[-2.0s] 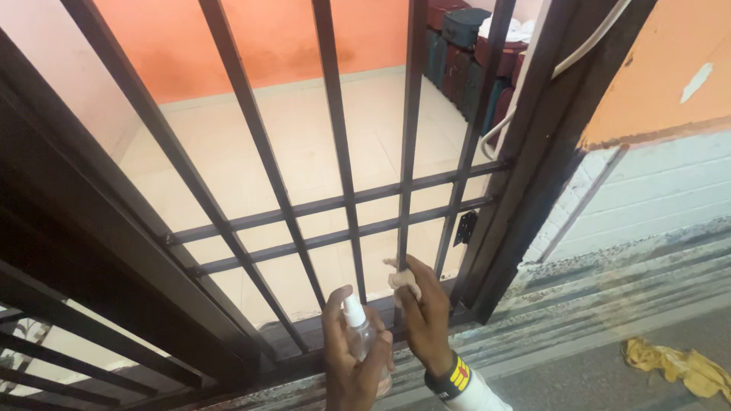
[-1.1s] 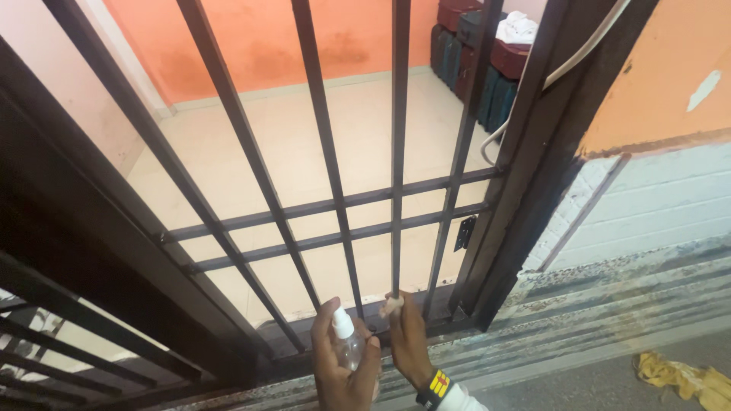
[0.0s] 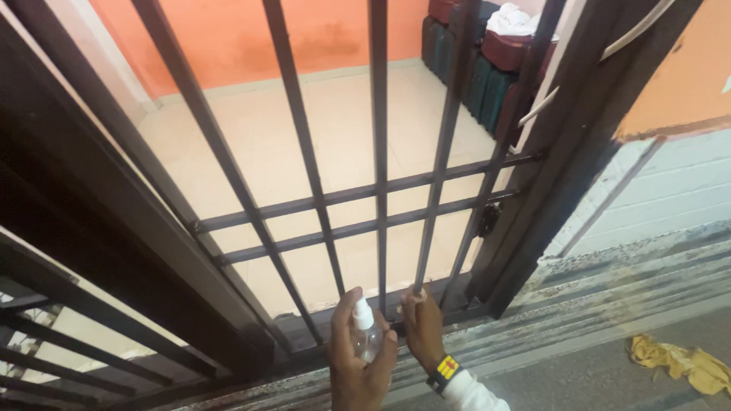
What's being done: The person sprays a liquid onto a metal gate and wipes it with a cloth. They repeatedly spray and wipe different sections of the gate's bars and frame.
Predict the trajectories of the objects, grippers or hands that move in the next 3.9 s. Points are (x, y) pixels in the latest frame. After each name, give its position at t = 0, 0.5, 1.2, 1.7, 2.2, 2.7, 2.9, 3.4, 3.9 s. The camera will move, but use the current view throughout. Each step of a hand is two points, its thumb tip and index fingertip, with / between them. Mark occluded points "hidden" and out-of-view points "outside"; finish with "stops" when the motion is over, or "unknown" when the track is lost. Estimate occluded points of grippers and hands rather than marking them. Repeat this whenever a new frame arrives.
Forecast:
clear spray bottle with white nozzle: (367, 338) (371, 341) (366, 346) (369, 350) (360, 351) (343, 361) (340, 360) (323, 367) (300, 384)
small beige cloth: (413, 298) (421, 283) (413, 291) (417, 283) (390, 292) (380, 313) (380, 269) (387, 316) (360, 319)
left hand: (390, 335)/(359, 291) (392, 339)/(362, 295) (390, 348)/(359, 303) (392, 348)/(361, 304) (382, 349)/(348, 307) (368, 354)/(331, 314) (366, 355)/(330, 313) (349, 360)/(313, 318) (323, 380)/(288, 340)
right hand: (406, 291)/(404, 298) (423, 276)/(412, 276) (406, 284)/(409, 284) (410, 278)/(407, 286) (391, 298)/(386, 277) (382, 302)/(374, 311) (385, 263)/(371, 269) (388, 322)/(380, 310) (359, 328)/(355, 313)

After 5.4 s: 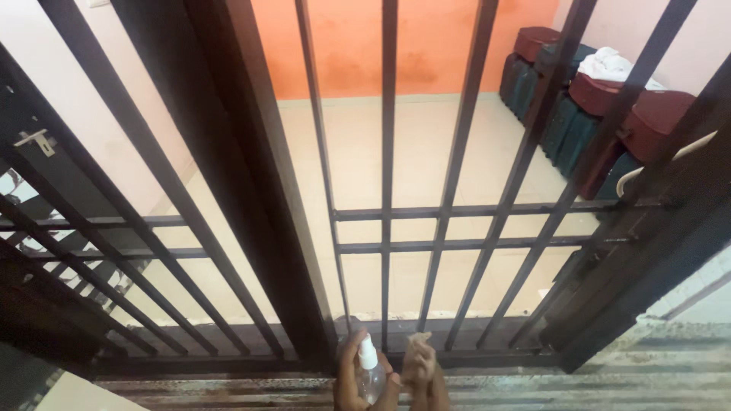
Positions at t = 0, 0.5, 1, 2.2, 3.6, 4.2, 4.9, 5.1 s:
clear spray bottle with white nozzle: (370, 376) (331, 367) (327, 365) (313, 380) (332, 401) (334, 399) (316, 398) (332, 410)
small beige cloth: (418, 352) (384, 270) (375, 269) (349, 358) (364, 378) (368, 370) (338, 364) (302, 352)
left hand: (392, 374)/(361, 330) (356, 372)/(331, 322) (351, 372)/(328, 322) (338, 366)/(312, 340) (355, 407)/(351, 376) (355, 397)/(338, 338) (335, 374)/(307, 353) (297, 362)/(283, 349)
right hand: (417, 358)/(416, 338) (388, 268)/(378, 275) (385, 264)/(371, 270) (357, 394)/(380, 357) (371, 387)/(375, 372) (380, 373)/(370, 362) outside/(356, 357) outside/(361, 368)

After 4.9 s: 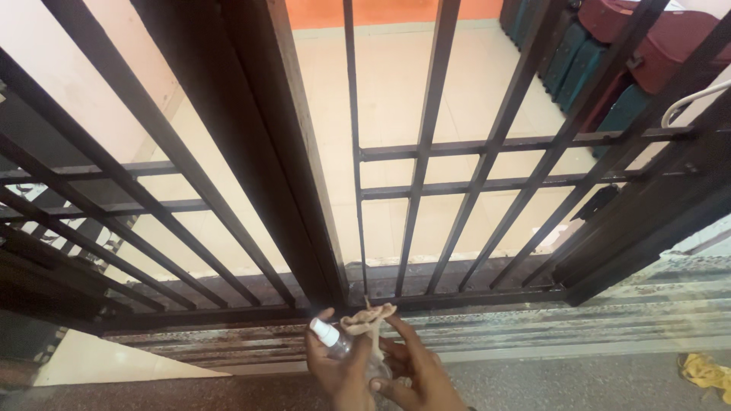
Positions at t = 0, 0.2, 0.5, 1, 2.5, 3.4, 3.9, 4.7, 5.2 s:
clear spray bottle with white nozzle: (352, 355) (369, 365) (420, 333) (443, 323) (397, 298) (415, 319) (429, 328) (413, 345) (416, 342)
small beige cloth: (369, 321) (332, 313) (347, 265) (365, 248) (363, 269) (371, 258) (372, 246) (374, 227) (368, 279)
left hand: (369, 331)/(335, 313) (329, 323)/(312, 312) (362, 272)/(354, 270) (371, 257)/(374, 254) (354, 270)/(369, 267) (377, 261)/(372, 250) (380, 244)/(378, 247) (386, 223)/(382, 222) (377, 276)/(370, 270)
right hand: (373, 382)/(386, 313) (391, 380)/(392, 322) (420, 364)/(424, 315) (456, 316)/(425, 303) (416, 251)/(389, 288) (437, 274)/(412, 299) (447, 287)/(424, 311) (423, 302)/(407, 326) (430, 303)/(412, 327)

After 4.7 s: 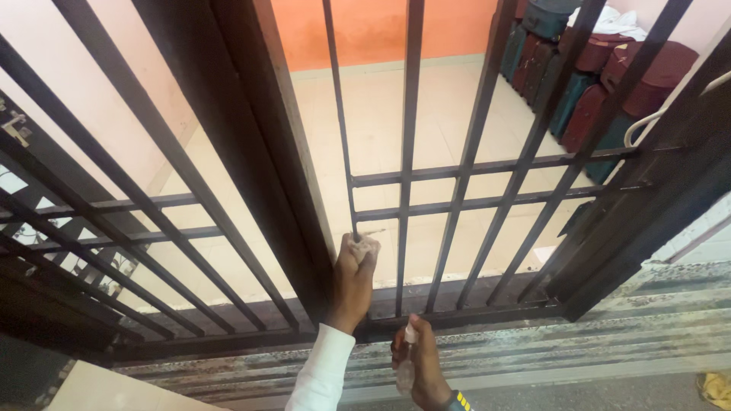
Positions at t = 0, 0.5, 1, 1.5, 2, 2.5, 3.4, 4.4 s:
clear spray bottle with white nozzle: (407, 362) (410, 359) (415, 362) (423, 365) (421, 363) (440, 365) (448, 350) (444, 327)
small beige cloth: (363, 247) (363, 300) (354, 219) (358, 264) (365, 301) (398, 292) (404, 226) (400, 288)
left hand: (373, 242)/(371, 241) (371, 296)/(365, 291) (363, 223)/(357, 208) (368, 258)/(366, 261) (372, 309)/(360, 295) (410, 293)/(392, 278) (426, 225)/(417, 237) (409, 284)/(406, 286)
right hand: (415, 318)/(401, 343) (423, 320)/(406, 345) (428, 320)/(408, 345) (439, 321)/(418, 343) (436, 323)/(417, 344) (463, 327)/(436, 347) (474, 316)/(441, 328) (466, 291)/(445, 270)

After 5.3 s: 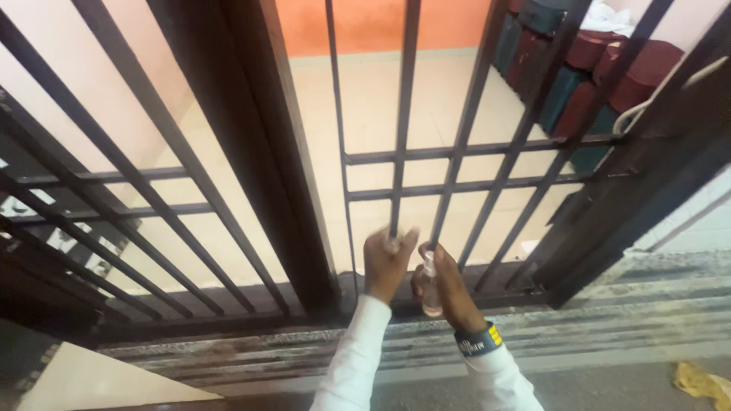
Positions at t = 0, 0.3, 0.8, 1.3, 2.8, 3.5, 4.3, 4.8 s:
small beige cloth: (393, 243) (400, 228) (394, 238) (394, 277) (359, 275) (364, 266) (331, 190) (355, 236)
left hand: (415, 230)/(405, 245) (416, 213)/(410, 231) (415, 228)/(409, 238) (406, 269)/(398, 270) (370, 266)/(355, 266) (367, 259)/(357, 256) (326, 182)/(317, 176) (320, 274)/(315, 261)

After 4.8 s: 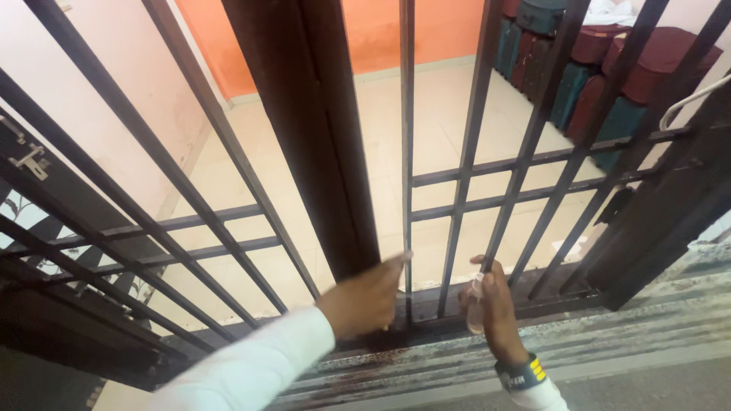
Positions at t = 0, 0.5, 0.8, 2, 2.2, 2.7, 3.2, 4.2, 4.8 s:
clear spray bottle with white nozzle: (475, 307) (473, 351) (472, 368) (410, 332) (412, 334) (424, 346) (423, 349) (424, 333) (428, 348)
small beige cloth: (403, 260) (391, 257) (381, 243) (347, 302) (337, 250) (387, 269) (331, 249) (394, 247) (339, 268)
left hand: (372, 302)/(367, 289) (373, 299)/(373, 278) (369, 254)/(377, 237) (355, 309)/(343, 289) (355, 259)/(326, 230) (403, 295)/(388, 264) (353, 260)/(320, 230) (410, 289)/(400, 246) (357, 279)/(326, 247)
right hand: (489, 274)/(474, 262) (495, 324)/(482, 293) (493, 345)/(459, 326) (429, 293)/(404, 318) (438, 293)/(408, 320) (450, 307)/(421, 333) (441, 311)/(418, 324) (451, 291)/(423, 314) (449, 309)/(424, 331)

